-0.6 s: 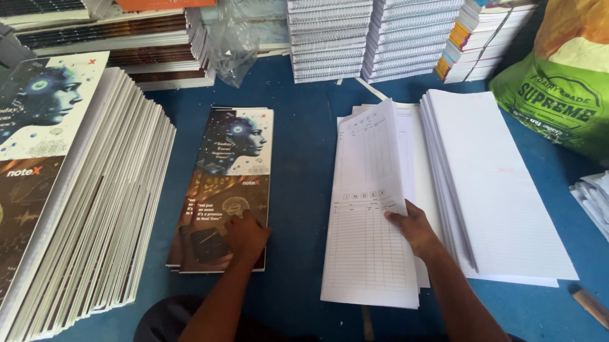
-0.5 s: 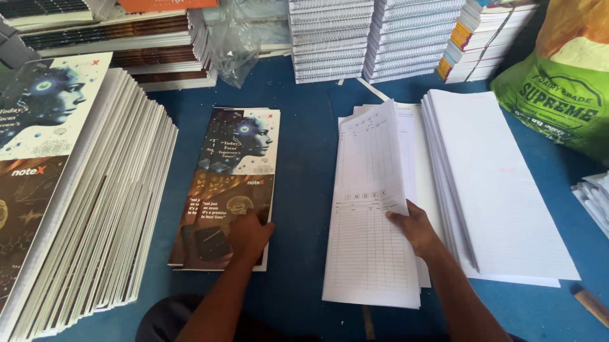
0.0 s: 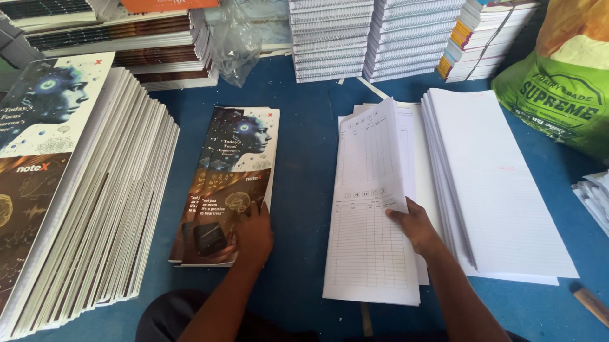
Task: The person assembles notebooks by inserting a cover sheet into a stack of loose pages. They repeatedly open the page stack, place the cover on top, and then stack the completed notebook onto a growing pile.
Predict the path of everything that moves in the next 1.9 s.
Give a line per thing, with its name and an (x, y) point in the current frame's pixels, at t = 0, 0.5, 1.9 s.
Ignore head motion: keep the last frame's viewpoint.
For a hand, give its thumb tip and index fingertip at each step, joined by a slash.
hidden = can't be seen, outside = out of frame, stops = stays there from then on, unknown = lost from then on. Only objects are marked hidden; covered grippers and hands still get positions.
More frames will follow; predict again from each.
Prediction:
printed noteX cover sheet: (234, 184) (250, 166) (343, 182)
left hand: (269, 234)/(261, 204) (274, 211)/(247, 178) (370, 242)/(363, 200)

